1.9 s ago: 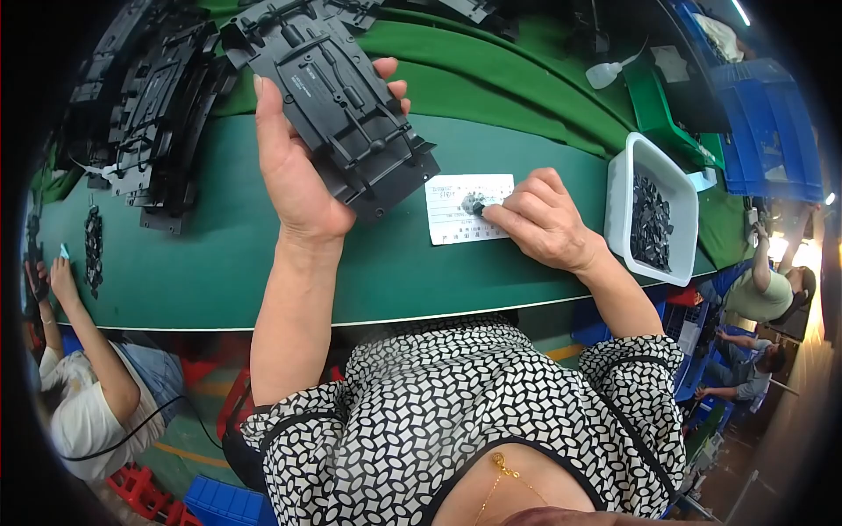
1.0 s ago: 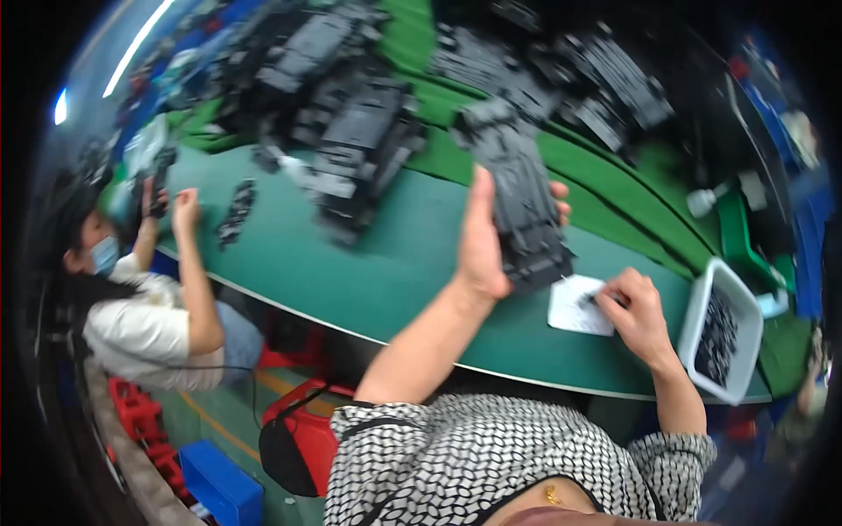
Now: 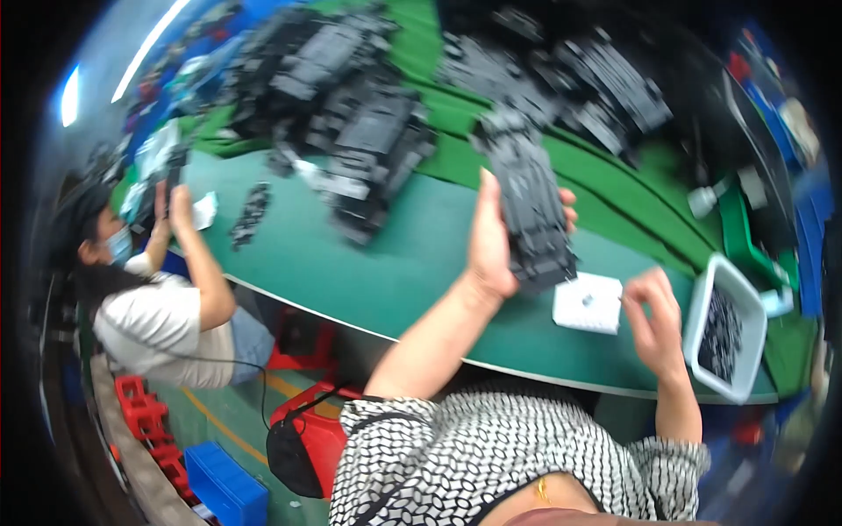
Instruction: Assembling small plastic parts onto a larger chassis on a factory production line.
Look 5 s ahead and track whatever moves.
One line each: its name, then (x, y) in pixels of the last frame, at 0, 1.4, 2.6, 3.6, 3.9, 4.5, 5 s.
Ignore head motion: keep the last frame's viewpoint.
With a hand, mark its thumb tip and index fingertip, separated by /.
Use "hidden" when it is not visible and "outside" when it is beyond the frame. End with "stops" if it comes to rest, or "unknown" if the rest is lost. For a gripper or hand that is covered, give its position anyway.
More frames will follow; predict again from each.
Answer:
black plastic toy car chassis: (528, 200) (557, 211) (559, 211) (507, 186) (465, 217) (458, 232) (459, 237)
small black plastic part: hidden (539, 306) (536, 306) (563, 283) (543, 274) (533, 270) (531, 270)
left hand: (480, 170)/(558, 185) (524, 181)/(580, 201) (533, 187)/(587, 208) (470, 194)/(527, 166) (437, 255)/(487, 168) (448, 292)/(472, 174) (467, 298)/(475, 176)
right hand: (621, 304)/(625, 298) (556, 316)/(550, 299) (556, 309)/(550, 303) (573, 286)/(571, 281) (557, 273)/(553, 281) (544, 270)/(540, 277) (541, 273)/(537, 277)

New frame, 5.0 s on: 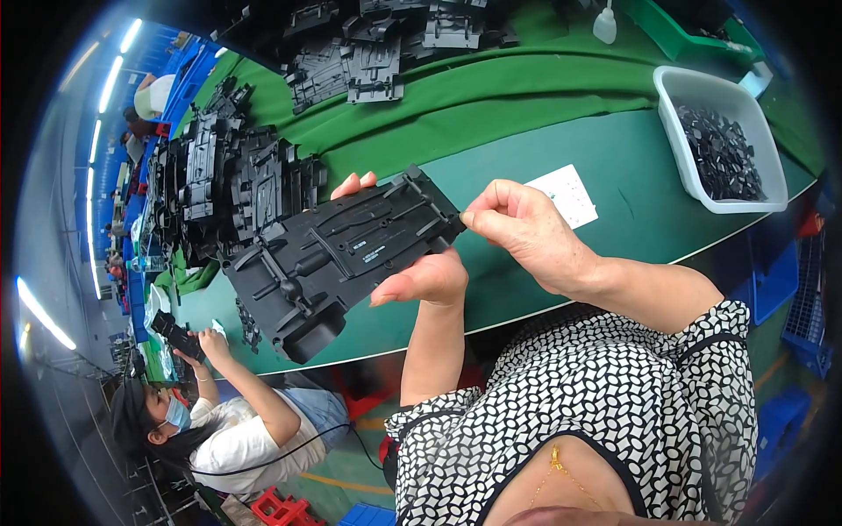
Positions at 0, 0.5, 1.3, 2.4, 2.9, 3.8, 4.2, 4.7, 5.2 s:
black plastic toy car chassis: (342, 258) (341, 259) (346, 264) (337, 242) (329, 245) hidden (246, 360) (264, 244) (294, 247)
left hand: (365, 311)/(337, 188) (368, 314)/(338, 189) (388, 323)/(331, 196) (347, 299)/(353, 176) (340, 293)/(341, 182) (297, 211)/(339, 145) (335, 187)/(357, 183) (375, 210)/(317, 178) (358, 113)/(341, 116)
right hand: (468, 219)/(470, 223) (470, 219)/(471, 223) (466, 224)/(469, 230) (473, 232)/(490, 245) (469, 233)/(484, 248) (554, 181)/(561, 196) (577, 175)/(582, 190) (586, 188)/(588, 199) (588, 187)/(589, 198)

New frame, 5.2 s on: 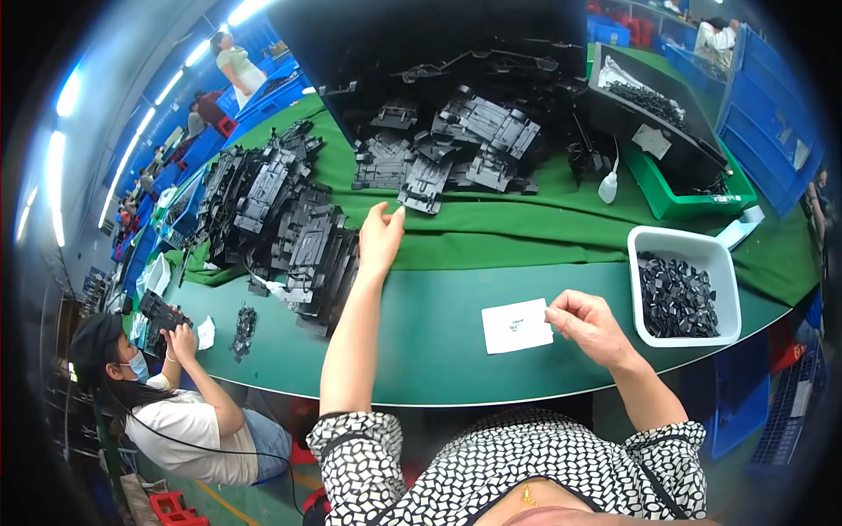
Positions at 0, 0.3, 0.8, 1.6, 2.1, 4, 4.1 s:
black plastic toy car chassis: (492, 124) (492, 124) (490, 125) (481, 187) (472, 216) (452, 270) (455, 267)
left hand: (405, 211)/(390, 207) (474, 158)/(463, 154) (493, 143)/(479, 137) (463, 236)/(456, 220) (464, 283)/(456, 262) (451, 280)/(471, 256) (452, 280)/(473, 256)
right hand: (550, 314)/(551, 323) (572, 307)/(571, 316) (575, 316)/(574, 325) (565, 279)/(559, 276) (523, 275)/(516, 253) (556, 274)/(530, 283) (555, 275)/(530, 284)

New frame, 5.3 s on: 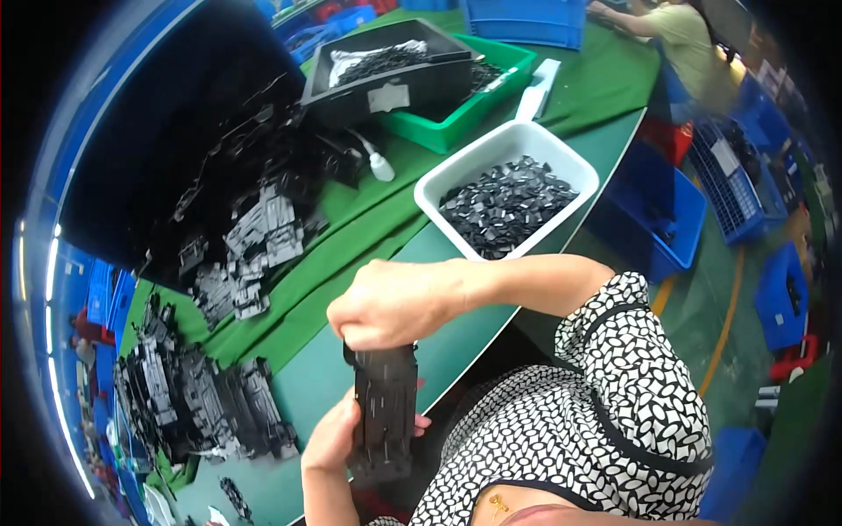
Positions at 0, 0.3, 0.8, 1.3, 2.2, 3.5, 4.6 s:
black plastic toy car chassis: (384, 401) (328, 381) (286, 359) (290, 362) (295, 365) (294, 362) hidden
small black plastic part: hidden hidden hidden (479, 189) (459, 216) (389, 338) (388, 340)
left hand: (354, 404)/(401, 375) (276, 396)/(337, 353) (245, 366)/(277, 325) (250, 368)/(283, 330) (254, 369)/(280, 331) (252, 361)/(280, 326) unknown
right hand: (355, 334)/(360, 331) (428, 237)/(415, 227) (492, 210)/(486, 205) (481, 192)/(479, 190) (464, 214)/(464, 213) (393, 330)/(392, 323) (398, 336)/(392, 329)

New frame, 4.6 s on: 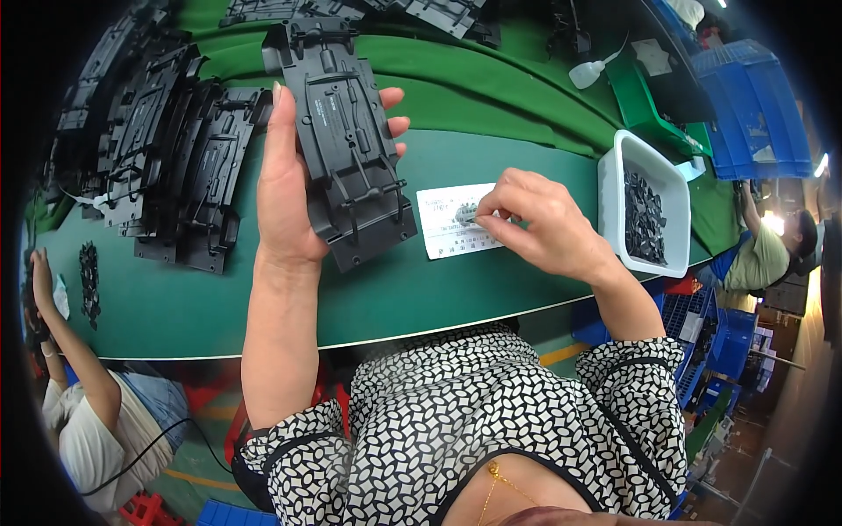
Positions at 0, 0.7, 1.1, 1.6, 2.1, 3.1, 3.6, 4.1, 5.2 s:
small black plastic part: (471, 217) (488, 199) (489, 196) (519, 198) (500, 209) (476, 209) (471, 218) (469, 208) (427, 216)
right hand: (487, 222)/(491, 212) (501, 188)/(496, 195) (503, 185)/(498, 197) (539, 197)/(531, 196) (519, 209)/(509, 207) (498, 213)/(493, 203) (496, 229)/(486, 219) (493, 211)/(488, 203) (457, 238)/(451, 218)

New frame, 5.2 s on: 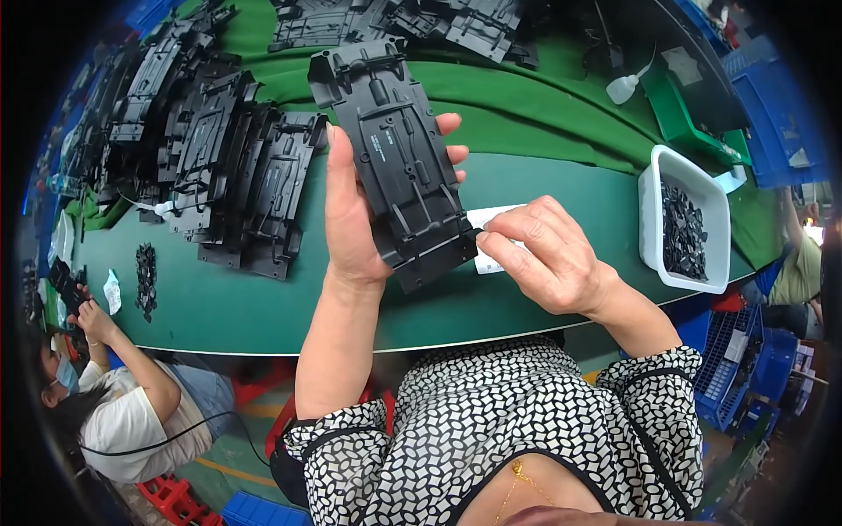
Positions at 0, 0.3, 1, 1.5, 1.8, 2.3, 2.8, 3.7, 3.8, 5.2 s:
black plastic toy car chassis: (395, 164) (394, 164) (384, 158) (350, 191) (347, 206) (338, 202) (353, 203) (354, 164) (347, 165) (363, 158)
small black plastic part: hidden hidden hidden hidden hidden hidden hidden (647, 212) (651, 210) (523, 228)
left hand: (320, 131)/(423, 109) (319, 134)/(425, 109) (297, 154)/(416, 106) (250, 312)/(409, 131) (241, 325)/(408, 144) (227, 304)/(398, 139) (243, 288)/(408, 133) (285, 150)/(364, 104) (280, 149)/(351, 104) (276, 146)/(359, 95)
right hand: (501, 256)/(494, 238) (499, 256)/(490, 242) (494, 258)/(486, 244) (489, 245)/(477, 268) (482, 240)/(475, 272) (472, 235)/(469, 269) (479, 236)/(469, 264) (652, 225)/(651, 211) (654, 226)/(653, 212) (548, 234)/(544, 230)

